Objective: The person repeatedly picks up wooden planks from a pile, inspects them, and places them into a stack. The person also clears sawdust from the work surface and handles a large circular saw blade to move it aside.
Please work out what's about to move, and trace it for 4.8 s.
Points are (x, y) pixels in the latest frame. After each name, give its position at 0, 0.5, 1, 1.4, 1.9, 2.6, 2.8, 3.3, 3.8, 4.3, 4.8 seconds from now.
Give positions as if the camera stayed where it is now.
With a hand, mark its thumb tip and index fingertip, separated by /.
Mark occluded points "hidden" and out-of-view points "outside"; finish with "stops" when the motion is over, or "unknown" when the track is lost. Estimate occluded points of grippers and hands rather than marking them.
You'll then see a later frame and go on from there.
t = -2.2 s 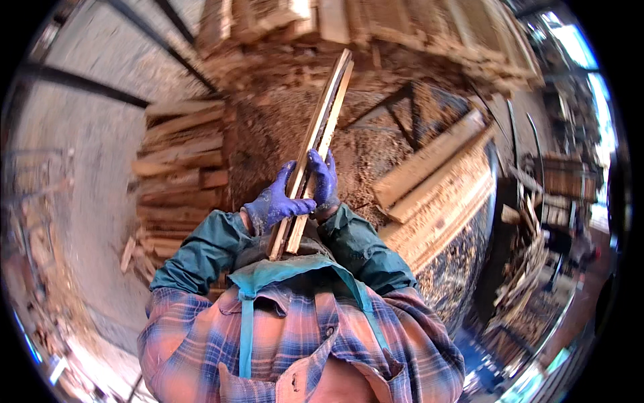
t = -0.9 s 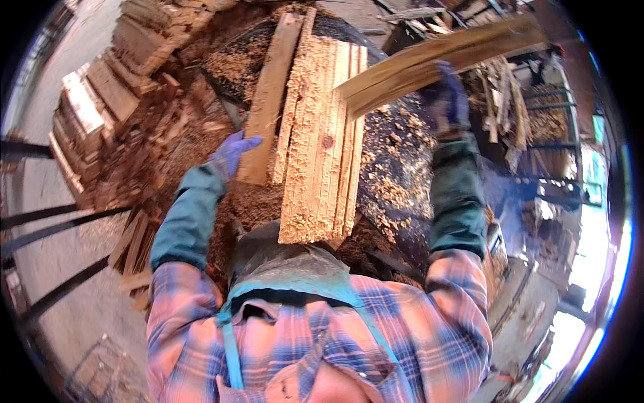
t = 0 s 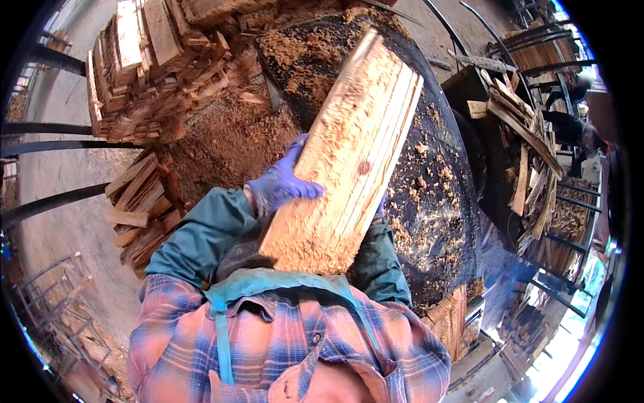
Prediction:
narrow wooden planks: (324, 111) (144, 34) (103, 71) (122, 177) (117, 210) hidden hidden hidden hidden hidden hidden
bundle of sawn boards with knot: (347, 161) (228, 30) (216, 10) outside stops
bundle of sawdust-covered boards: hidden hidden hidden hidden hidden (437, 301) (447, 300) (431, 270) (430, 226) (428, 230) (406, 243)
reddish edge slab: hidden hidden hidden hidden hidden hidden (462, 280) (453, 254) (468, 168) hidden hidden
dark bark slab: hidden hidden hidden hidden hidden hidden hidden (401, 283) (420, 246) (449, 273) hidden
red bark-edged plank: hidden hidden hidden hidden hidden hidden hidden hidden hidden (404, 245) (405, 270)
left hand: (317, 190)/(311, 139) (160, 91)/(159, 52) (110, 105)/(103, 87) (150, 247)/(133, 234) (127, 198)/(126, 214) (329, 195)/(346, 192) (441, 241)/(456, 236) (429, 225)/(435, 215) (451, 167)/(447, 154) (411, 177)/(412, 181) (395, 244)/(394, 210)

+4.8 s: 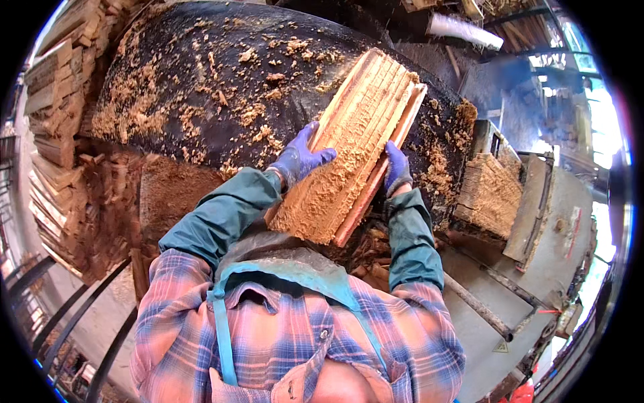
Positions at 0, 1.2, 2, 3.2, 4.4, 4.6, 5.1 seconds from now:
bundle of sawdust-covered boards: (342, 146) (20, 258) (20, 258) (20, 258) hidden hidden hidden
red bark-edged plank: (382, 163) (49, 188) (61, 166) hidden hidden hidden hidden
left hand: (335, 155)/(312, 124) (50, 241)/(54, 230) (65, 207)/(58, 201) (84, 269)/(78, 268) (130, 166)/(128, 154) (316, 138)/(325, 122) (481, 155)/(478, 138)
right hand: (390, 139)/(384, 141) (32, 185)/(38, 183) (56, 182)/(61, 196) (48, 189)/(49, 188) (399, 226)/(396, 214) (447, 211)/(440, 201) (423, 205)/(421, 194)

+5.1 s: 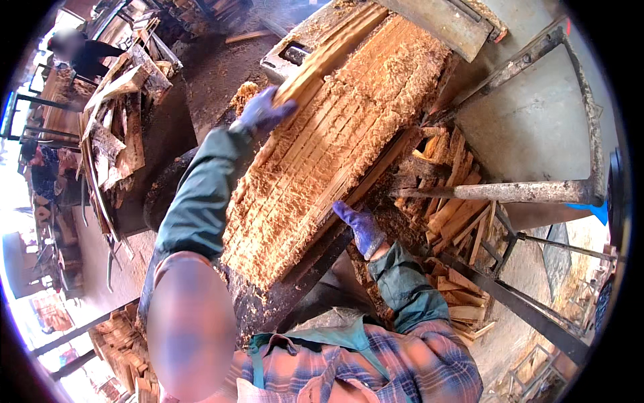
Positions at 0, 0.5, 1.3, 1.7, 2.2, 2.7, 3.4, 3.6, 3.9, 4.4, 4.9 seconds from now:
bundle of sawdust-covered boards: (297, 186) (237, 268) (205, 311) (171, 290) stops
narrow edge strip: (324, 58) (191, 248) hidden hidden hidden hidden hidden hidden hidden hidden hidden
dark bark-edged strip: (352, 201) (264, 264) (236, 272) stops
long pale plank: hidden hidden hidden (310, 178) (428, 124) (438, 158) (360, 208) (388, 180) (433, 156) (411, 153) (408, 173)
short pale offcut slab: hidden hidden hidden (355, 76) (357, 33) (277, 111) (226, 226) (173, 189) (110, 89) stops
orange-brown edge slab: hidden hidden hidden hidden (336, 72) (336, 72) (336, 72) (336, 72) (336, 72) (331, 88) (219, 87)
bundle of orange sawn boards: hidden hidden hidden (390, 96) (390, 96) (390, 96) (390, 96) (390, 96) (390, 96) (368, 130) (371, 140)
left hand: (296, 107)/(281, 95) (208, 288)/(204, 277) (244, 352)/(229, 349) (237, 255)/(219, 239) (322, 77)/(311, 61) (249, 178)/(247, 172) (234, 272)/(250, 265) (186, 253)/(199, 243) (172, 113)/(177, 106) (317, 138)/(312, 125) (199, 138)/(203, 138)
right hand: (340, 214)/(332, 205) (255, 254)/(260, 246) (216, 296)/(224, 283) (321, 226)/(315, 195) (415, 128)/(426, 122) (438, 166)/(420, 165) (366, 228)/(348, 218) (391, 197)/(371, 189) (427, 170)/(419, 161) (401, 154)/(411, 147) (402, 175)/(403, 164)

